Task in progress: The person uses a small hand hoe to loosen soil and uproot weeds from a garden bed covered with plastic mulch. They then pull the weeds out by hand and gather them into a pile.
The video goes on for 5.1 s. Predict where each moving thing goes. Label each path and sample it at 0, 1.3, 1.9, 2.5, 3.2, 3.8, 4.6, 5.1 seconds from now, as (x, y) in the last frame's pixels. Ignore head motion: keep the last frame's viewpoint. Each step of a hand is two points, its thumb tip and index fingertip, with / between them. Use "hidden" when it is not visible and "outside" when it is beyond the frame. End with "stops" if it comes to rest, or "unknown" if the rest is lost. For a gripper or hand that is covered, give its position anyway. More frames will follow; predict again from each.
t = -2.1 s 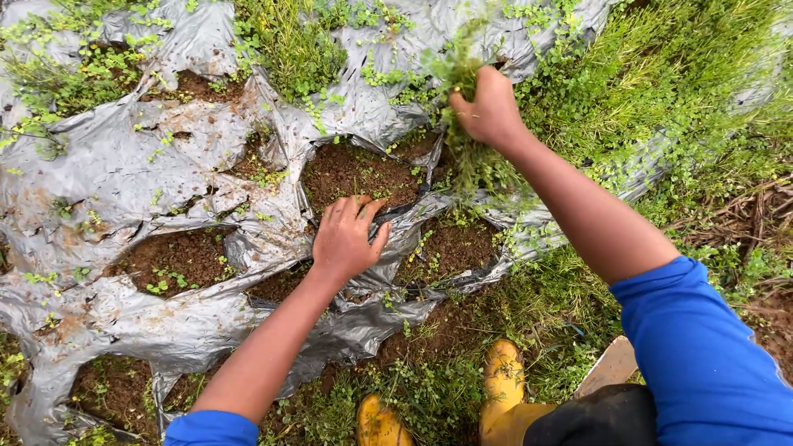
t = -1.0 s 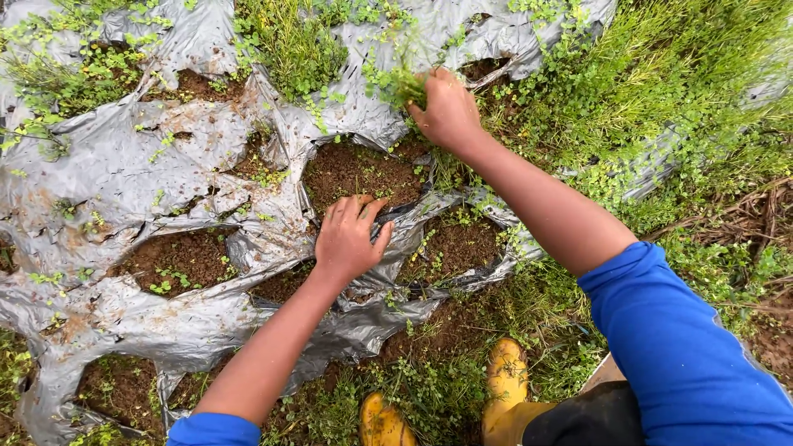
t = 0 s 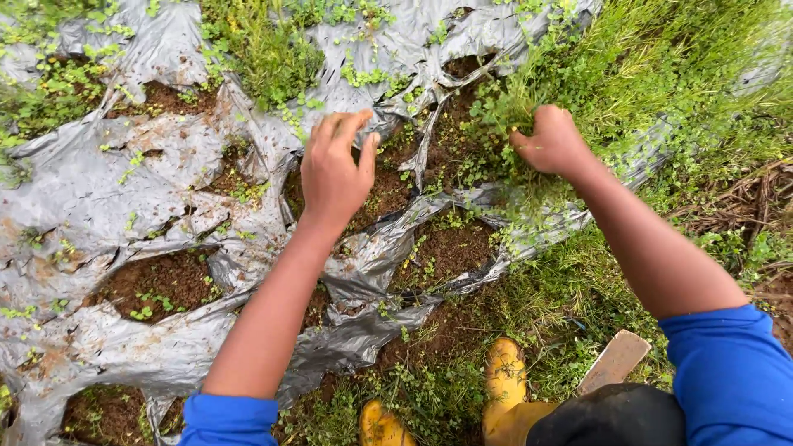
bunch of green weeds: (523, 146) (497, 158) (491, 145) (474, 137) (407, 93) (434, 113) (462, 94) (434, 102)
left hand: (371, 131)/(369, 115) (381, 82)/(385, 84) (400, 99)/(399, 99) (293, 181)/(296, 165) (310, 199)/(248, 178) (323, 208)/(244, 167) stops
right hand: (518, 134)/(530, 141) (488, 147)/(501, 135) (480, 134)/(492, 112) (470, 111)/(482, 117) (397, 108)/(417, 98) (425, 103)/(438, 108) (459, 43)/(464, 50) (418, 115)/(439, 110)

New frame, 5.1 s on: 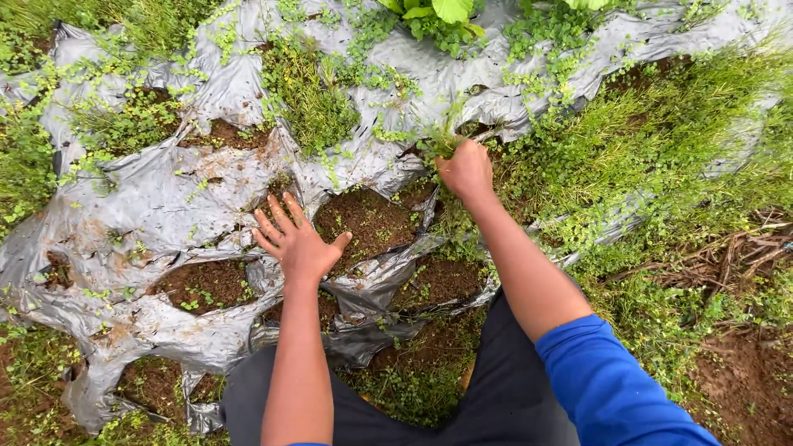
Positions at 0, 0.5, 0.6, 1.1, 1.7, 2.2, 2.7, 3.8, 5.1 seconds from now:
bunch of green weeds: (445, 159) (462, 172) (466, 169) (451, 170) (481, 181) (457, 182) (445, 167) (418, 146) (394, 142)
right hand: (431, 168)/(449, 164) (475, 146)/(472, 148) (475, 144)/(472, 144) (439, 180)/(458, 177) (467, 163)/(476, 160) (439, 177)/(458, 173) (426, 166)/(435, 155) (415, 141)/(424, 132) (386, 145)/(396, 128)

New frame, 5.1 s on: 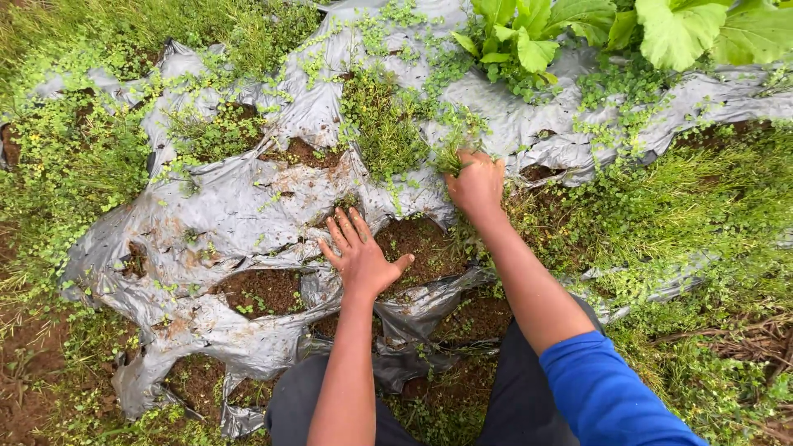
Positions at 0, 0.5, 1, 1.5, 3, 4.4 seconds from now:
bunch of green weeds: (455, 173) (468, 179) (513, 194) (469, 185) (467, 211) (466, 219)
left hand: (412, 254)/(352, 211) (414, 251)/(352, 208) (416, 253)/(352, 208) (416, 251)/(351, 209) (392, 214)/(373, 193) (343, 181)/(341, 181)
right hand: (447, 176)/(458, 160) (463, 167)/(465, 161) (490, 176)/(499, 167) (458, 189)/(473, 182) (451, 215)/(466, 192) (460, 221)/(464, 193)

